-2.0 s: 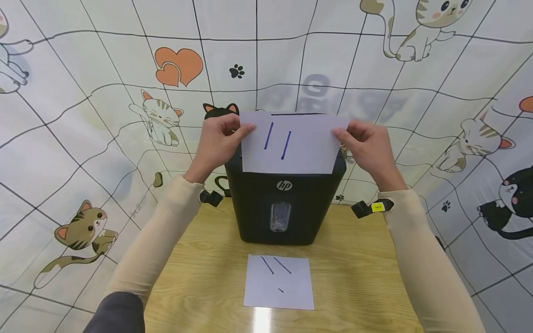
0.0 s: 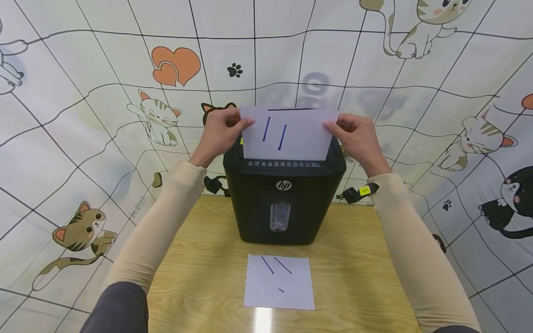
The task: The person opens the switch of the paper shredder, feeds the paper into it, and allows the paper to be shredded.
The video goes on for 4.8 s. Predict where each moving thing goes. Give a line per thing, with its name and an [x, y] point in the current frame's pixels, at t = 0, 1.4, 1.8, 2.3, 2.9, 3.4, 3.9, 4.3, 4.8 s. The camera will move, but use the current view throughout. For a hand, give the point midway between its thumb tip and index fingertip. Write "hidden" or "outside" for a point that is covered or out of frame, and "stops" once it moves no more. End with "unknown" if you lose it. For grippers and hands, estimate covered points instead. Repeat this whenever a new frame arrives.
white paper with two upright blue strokes and a horizontal line: [287, 135] [285, 141] [284, 141] [284, 145] [283, 151] [283, 155] hidden hidden hidden
left hand: [255, 121] [253, 130] [253, 133] [253, 137] [250, 144] [252, 145] [256, 145] [255, 148] [246, 159]
right hand: [330, 126] [325, 134] [325, 135] [324, 144] [322, 143] [321, 146] [321, 146] [323, 150] [330, 162]

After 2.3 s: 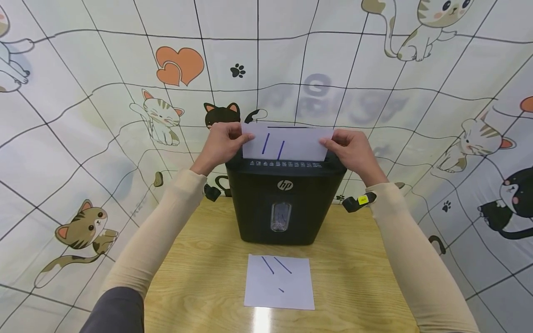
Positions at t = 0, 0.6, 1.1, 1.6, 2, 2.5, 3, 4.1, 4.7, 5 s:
left hand: [256, 137] [252, 144] [254, 145] [258, 145] [258, 148] [248, 159] [238, 173] [236, 220] [248, 245] [258, 256]
right hand: [325, 144] [324, 144] [323, 146] [322, 147] [324, 151] [331, 163] [337, 176] [336, 218] [322, 242] [313, 252]

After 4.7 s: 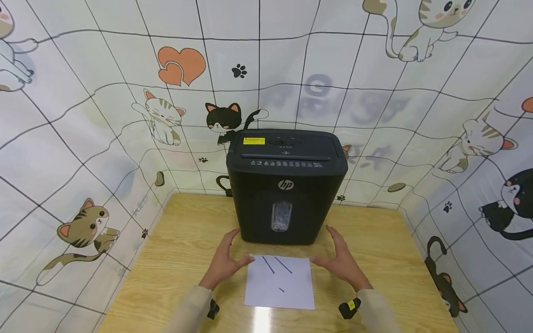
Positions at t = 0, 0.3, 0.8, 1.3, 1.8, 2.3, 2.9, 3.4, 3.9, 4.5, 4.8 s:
white paper with two diagonal blue strokes and a dash: [280, 282] [280, 282] [280, 282] [280, 282] [280, 282] [280, 282] [280, 278] [280, 272] [281, 262] [283, 252] [283, 242]
left hand: [249, 245] [258, 255] [263, 266] [262, 267] [263, 269] [266, 268] [259, 267] [257, 262] [256, 254] [257, 242] [255, 234]
right hand: [323, 242] [313, 252] [303, 265] [302, 268] [302, 269] [301, 268] [306, 264] [313, 258] [315, 249] [319, 238] [320, 230]

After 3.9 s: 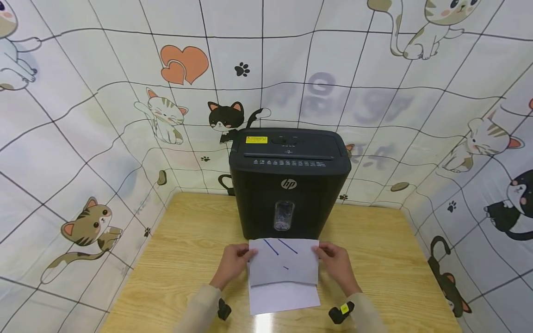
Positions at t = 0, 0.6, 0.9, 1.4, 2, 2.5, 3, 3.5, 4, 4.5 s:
white paper with two diagonal blue strokes and a dash: [284, 262] [286, 251] [286, 241] [287, 226] [287, 206] [289, 191] [290, 171] [294, 152] [295, 135] [294, 127]
left hand: [259, 254] [259, 242] [258, 233] [256, 217] [254, 198] [252, 181] [251, 162] [253, 138] [255, 122] [257, 114]
right hand: [317, 248] [322, 238] [323, 229] [325, 214] [330, 195] [335, 179] [340, 158] [346, 137] [346, 119] [342, 111]

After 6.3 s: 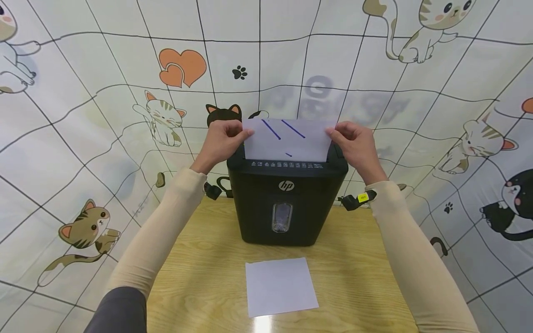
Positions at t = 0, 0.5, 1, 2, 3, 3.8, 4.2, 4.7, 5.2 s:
left hand: [252, 135] [252, 134] [251, 135] [252, 135] [253, 136] [253, 135] [253, 136] [254, 145] [254, 147]
right hand: [332, 132] [331, 133] [330, 133] [332, 134] [331, 140] [328, 142] [329, 138] [331, 148] [328, 147]

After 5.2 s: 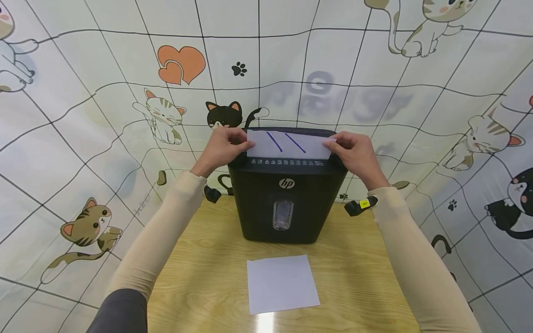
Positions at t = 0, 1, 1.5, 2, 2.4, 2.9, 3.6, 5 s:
left hand: [254, 144] [255, 146] [254, 148] [248, 152] [237, 167] [230, 191] [238, 231] [260, 273]
right hand: [329, 144] [326, 148] [326, 151] [331, 158] [341, 168] [346, 191] [334, 228] [302, 270]

